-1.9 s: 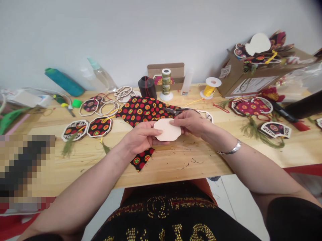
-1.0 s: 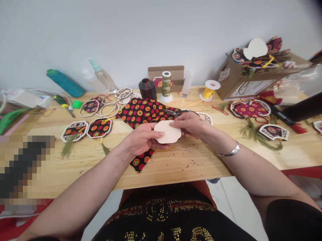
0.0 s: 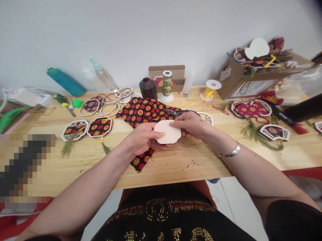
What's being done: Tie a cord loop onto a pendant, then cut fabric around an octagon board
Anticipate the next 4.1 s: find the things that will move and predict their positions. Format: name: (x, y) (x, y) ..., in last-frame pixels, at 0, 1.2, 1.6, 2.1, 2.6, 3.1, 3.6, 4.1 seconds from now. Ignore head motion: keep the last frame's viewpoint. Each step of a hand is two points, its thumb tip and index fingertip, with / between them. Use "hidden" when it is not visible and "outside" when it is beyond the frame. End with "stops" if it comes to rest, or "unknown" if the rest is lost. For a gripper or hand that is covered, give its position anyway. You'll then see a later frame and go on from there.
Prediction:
cream octagon board: (168, 132) (166, 126) (165, 127) (161, 154) (164, 132) (164, 130) stops
left hand: (167, 135)/(171, 129) (158, 120)/(165, 119) (152, 115)/(168, 118) (154, 117)/(165, 124) (149, 113)/(172, 118) (159, 122)/(167, 117) (158, 122)/(165, 118) (148, 113)/(167, 117)
right hand: (168, 124)/(176, 130) (169, 119)/(175, 124) (167, 120)/(175, 126) (167, 142)/(168, 147) (168, 123)/(174, 132) (168, 123)/(170, 111) (166, 143)/(158, 116) (168, 143)/(159, 113)

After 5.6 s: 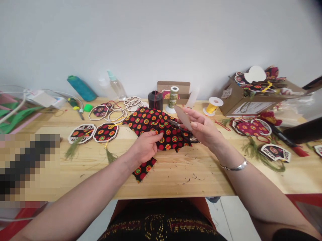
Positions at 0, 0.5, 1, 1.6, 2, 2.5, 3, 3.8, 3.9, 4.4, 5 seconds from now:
cream octagon board: (183, 118) (189, 112) (191, 109) (188, 112) (188, 112) (188, 113) (175, 126) (174, 128) (172, 130) (168, 136) (174, 126)
left hand: (166, 134)/(162, 134) (162, 142)/(163, 128) (158, 144)/(162, 119) (158, 141)/(158, 125) (154, 122)/(159, 122) (150, 119)/(164, 119) (149, 118)/(164, 127) (148, 117)/(168, 124) (148, 117)/(168, 125) (148, 117)/(168, 126) (146, 118)/(168, 123)
right hand: (188, 124)/(180, 109) (194, 116)/(188, 105) (197, 114)/(192, 105) (193, 117)/(189, 106) (193, 118)/(188, 106) (193, 118)/(187, 106) (177, 139)/(178, 113) (175, 141)/(174, 115) (175, 144)/(172, 116) (172, 150)/(167, 123) (173, 138)/(175, 117)

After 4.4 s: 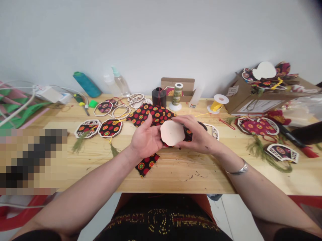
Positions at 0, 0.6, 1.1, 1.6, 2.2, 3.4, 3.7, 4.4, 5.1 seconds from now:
cream octagon board: (172, 133) (177, 123) (189, 109) (186, 111) (173, 129) (172, 132) stops
left hand: (151, 113)/(172, 123) (150, 114)/(171, 120) (149, 114)/(172, 115) (149, 114)/(173, 116) (150, 115)/(173, 122) (151, 114)/(175, 123) (151, 114)/(176, 122) (151, 113)/(174, 123) (162, 120)/(173, 123)
right hand: (175, 147)/(170, 119) (177, 135)/(179, 114) (188, 117)/(190, 107) (185, 120)/(188, 108) (175, 142)/(173, 118) (174, 145)/(171, 121) stops

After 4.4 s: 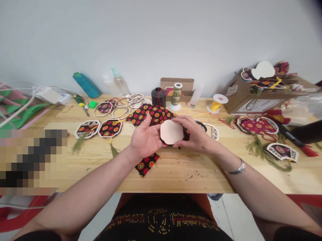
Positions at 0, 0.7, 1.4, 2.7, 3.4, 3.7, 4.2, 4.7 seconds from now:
cream octagon board: (172, 132) (172, 132) (172, 131) (177, 138) stops
left hand: (151, 113)/(173, 123) (161, 120)/(173, 123) (170, 136)/(175, 123) (175, 142)/(180, 127) (176, 141)/(179, 127) (175, 141)/(179, 127) (176, 142)/(180, 131) (177, 142)/(180, 134)
right hand: (173, 146)/(171, 121) (173, 146)/(171, 120) (180, 126)/(178, 114) (179, 131)/(180, 134) (179, 132)/(181, 134) (178, 132)/(181, 134) (179, 131)/(179, 132) (178, 131)/(178, 131)

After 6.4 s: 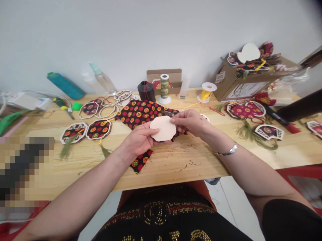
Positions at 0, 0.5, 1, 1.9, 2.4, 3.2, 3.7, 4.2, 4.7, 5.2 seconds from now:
cream octagon board: (163, 129) (161, 124) (160, 123) (160, 123) (160, 123) (160, 123) (162, 125) (162, 125) (161, 126) (158, 122)
left hand: (162, 130)/(166, 118) (162, 126)/(162, 112) (160, 124)/(160, 110) (160, 125)/(159, 110) (160, 125)/(159, 110) (161, 125)/(161, 112) (163, 127)/(163, 117) (163, 128)/(164, 116) (162, 128)/(163, 116) (160, 124)/(158, 113)
right hand: (168, 120)/(171, 124) (168, 122)/(168, 124) (168, 123)/(165, 126) (167, 122)/(173, 129) (167, 121)/(173, 129) (167, 120)/(168, 125) (168, 119)/(167, 123) (168, 118)/(167, 120) (167, 118)/(168, 122) (192, 103)/(188, 107)

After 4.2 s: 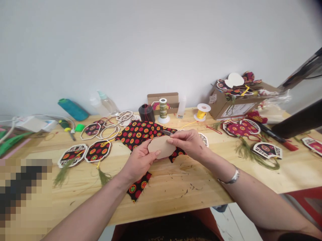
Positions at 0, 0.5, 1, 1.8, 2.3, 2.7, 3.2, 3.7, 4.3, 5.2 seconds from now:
cream octagon board: (162, 147) (161, 148) (158, 144) (159, 147) (161, 149) (163, 151) (164, 153) (165, 154) (165, 155) (167, 156)
black-handled scissors: (170, 133) (170, 133) (170, 133) (172, 130) (185, 122) (173, 137) (177, 139) (178, 141) (172, 143) (172, 143)
left hand: (162, 150)/(163, 137) (162, 150)/(163, 138) (159, 147)/(158, 135) (156, 150)/(159, 138) (160, 152)/(165, 142) (162, 155)/(167, 144) (163, 156)/(167, 145) (163, 157)/(167, 146) (165, 159)/(171, 147) (165, 160)/(172, 149)
right hand: (168, 141)/(166, 142) (167, 141)/(167, 144) (189, 125)/(186, 128) (197, 138)/(185, 133) (191, 145)/(196, 138) (184, 162)/(185, 152) (188, 160)/(194, 154) (191, 158)/(199, 154) (186, 164)/(194, 152) (188, 165)/(203, 153)

